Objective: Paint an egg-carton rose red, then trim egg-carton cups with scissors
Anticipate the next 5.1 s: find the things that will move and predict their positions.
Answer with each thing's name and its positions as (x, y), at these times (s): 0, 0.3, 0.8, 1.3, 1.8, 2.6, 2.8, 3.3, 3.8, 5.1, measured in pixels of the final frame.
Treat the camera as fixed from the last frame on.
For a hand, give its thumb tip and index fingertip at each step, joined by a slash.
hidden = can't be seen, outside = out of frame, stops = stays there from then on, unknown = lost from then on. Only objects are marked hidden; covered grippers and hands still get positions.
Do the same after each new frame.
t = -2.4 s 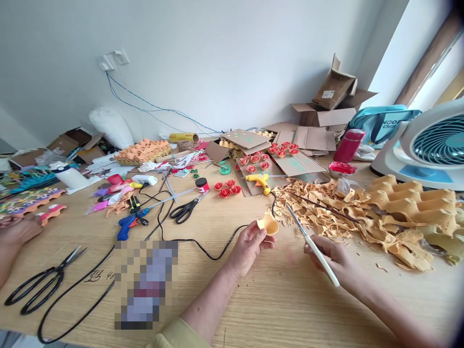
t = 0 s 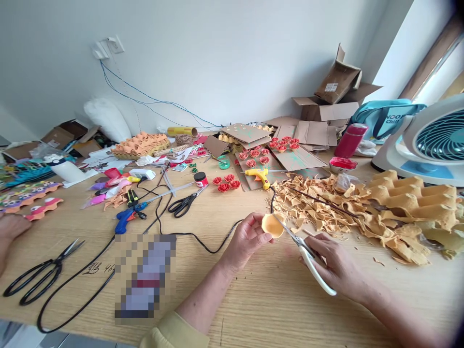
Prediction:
orange egg-carton cup: (273, 225) (279, 234) (277, 231) (274, 225) (276, 227) (277, 233) (275, 234) (276, 236) (277, 239) (268, 232)
left hand: (274, 236)/(268, 223) (282, 244)/(274, 230) (276, 240)/(274, 230) (278, 239)/(270, 223) (279, 238)/(271, 226) (277, 242)/(277, 230) (273, 238)/(272, 228) (274, 236)/(273, 230) (272, 236)/(275, 232) (264, 228)/(271, 223)
right hand: (300, 254)/(312, 265) (299, 256)/(306, 263) (300, 256)/(310, 267) (296, 254)/(304, 263) (296, 255)/(301, 260) (302, 257)/(315, 267) (303, 259)/(315, 269) (299, 256)/(311, 264) (301, 261)/(315, 269) (303, 245)/(317, 258)

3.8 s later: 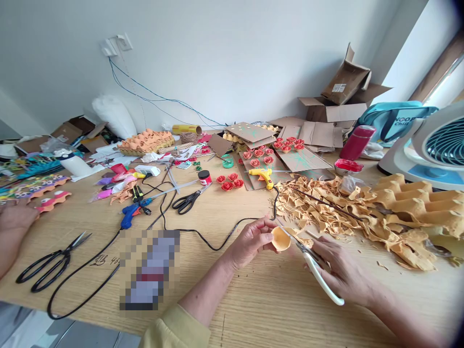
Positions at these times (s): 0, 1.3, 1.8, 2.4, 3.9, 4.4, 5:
orange egg-carton cup: (281, 239) (272, 232) (263, 218) (267, 222) (267, 231) stops
white-handled scissors: (311, 261) (313, 246) (314, 249) (322, 245) (310, 249) stops
left hand: (276, 236)/(279, 232) (267, 227)/(274, 223) (267, 226)/(265, 211) (274, 232)/(264, 215) (282, 242)/(271, 225) stops
right hand: (304, 261)/(317, 270) (306, 245)/(319, 259) (313, 254)/(327, 262) (322, 248)/(336, 259) (304, 252)/(320, 262) stops

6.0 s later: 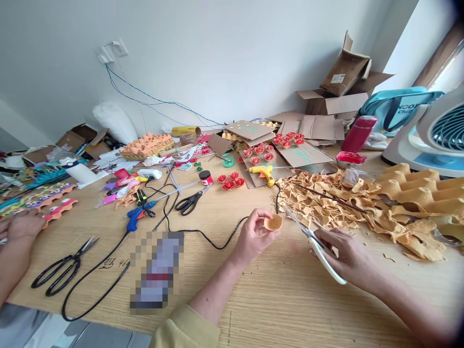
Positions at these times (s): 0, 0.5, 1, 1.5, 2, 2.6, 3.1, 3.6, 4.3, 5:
orange egg-carton cup: (273, 223) (274, 227) (280, 235) (281, 236) (279, 232) (276, 229) (277, 229) (267, 224) (253, 211) (267, 220)
white-handled scissors: (315, 243) (308, 246) (306, 247) (309, 249) (312, 244) (315, 247) (321, 236) (319, 236) (323, 240) (315, 234)
left hand: (282, 233)/(271, 221) (285, 237)/(274, 219) (290, 245)/(280, 227) (293, 247)/(281, 229) (291, 243)/(279, 226) (293, 242)/(281, 225) (290, 240)/(282, 223) (280, 230)/(270, 213) (264, 217)/(255, 205) (276, 228)/(269, 212)
right hand: (310, 247)/(320, 255) (303, 248)/(311, 253) (300, 250)/(309, 253) (304, 252)/(315, 257) (307, 245)/(322, 255) (305, 249)/(317, 260) (316, 234)/(312, 249) (312, 241)/(313, 247) (323, 248)/(335, 251) (315, 240)/(323, 242)

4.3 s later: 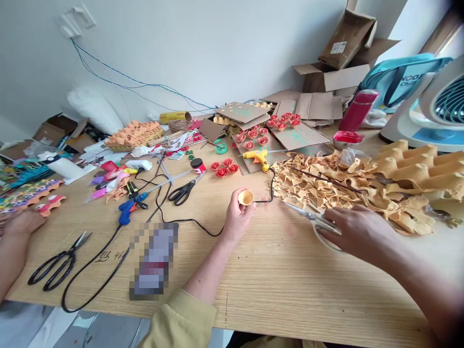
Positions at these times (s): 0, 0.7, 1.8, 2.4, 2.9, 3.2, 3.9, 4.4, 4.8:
orange egg-carton cup: (246, 198) (260, 206) (266, 210) (267, 211) (264, 212) (266, 214) (272, 220) (278, 230) (280, 232)
white-handled scissors: (316, 222) (309, 217) (307, 221) (306, 223) (305, 223) (305, 223) (309, 225) (307, 231) (306, 232)
left hand: (257, 203)/(248, 191) (269, 213)/(262, 198) (279, 221)/(269, 205) (283, 223)/(271, 205) (280, 221)/(272, 207) (280, 222)/(274, 207) (285, 232)/(281, 218) (290, 245)/(288, 229) (289, 249)/(295, 231)
right hand: (316, 230)/(328, 232) (309, 222)/(316, 224) (307, 225)/(311, 227) (306, 227)/(310, 230) (305, 227)/(308, 228) (305, 227)/(310, 230) (308, 231)/(305, 225) (306, 237)/(302, 228) (305, 240)/(302, 231)

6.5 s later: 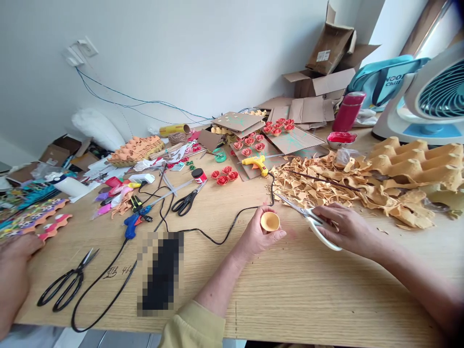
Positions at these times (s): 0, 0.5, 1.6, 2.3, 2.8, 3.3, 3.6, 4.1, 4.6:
white-handled scissors: (312, 219) (308, 224) (304, 231) (306, 229) (306, 226) (305, 230) (306, 231) (309, 230) (310, 218)
left hand: (290, 235)/(275, 215) (285, 230)/(275, 211) (291, 235)/(281, 220) (292, 234)/(281, 220) (288, 230)/(278, 214) (291, 234)/(281, 218) (291, 236)/(282, 221) (291, 237)/(285, 226) (282, 225)/(275, 207)
right hand: (313, 225)/(314, 224) (310, 228)/(314, 228) (304, 237)/(310, 235) (306, 233)/(317, 238) (307, 232)/(316, 235) (305, 238)/(314, 239) (307, 239)/(317, 241) (309, 233)/(319, 239) (311, 225)/(323, 229)

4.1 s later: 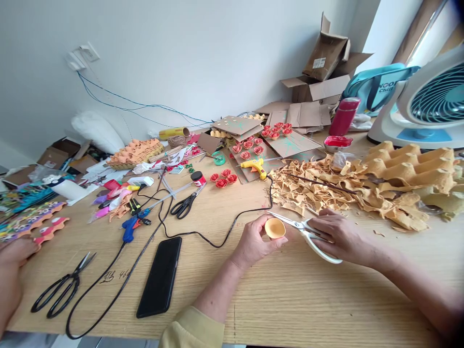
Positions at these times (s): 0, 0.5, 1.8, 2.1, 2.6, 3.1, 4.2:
orange egg-carton cup: (275, 228) (267, 219) (274, 227) (276, 230) (277, 232) (276, 229) (269, 223)
white-handled scissors: (307, 233) (308, 221) (304, 232) (304, 233) (305, 234) (307, 226) (310, 225)
left hand: (289, 240)/(283, 229) (280, 228)/(273, 210) (288, 239)/(281, 223) (290, 242)/(285, 226) (291, 245)/(285, 228) (291, 245)/(285, 226) (283, 233)/(273, 218)
right hand: (307, 236)/(317, 242) (309, 227)/(320, 232) (305, 240)/(315, 239) (305, 240)/(314, 240) (306, 242)/(310, 240) (308, 230)/(317, 236) (308, 231)/(320, 238)

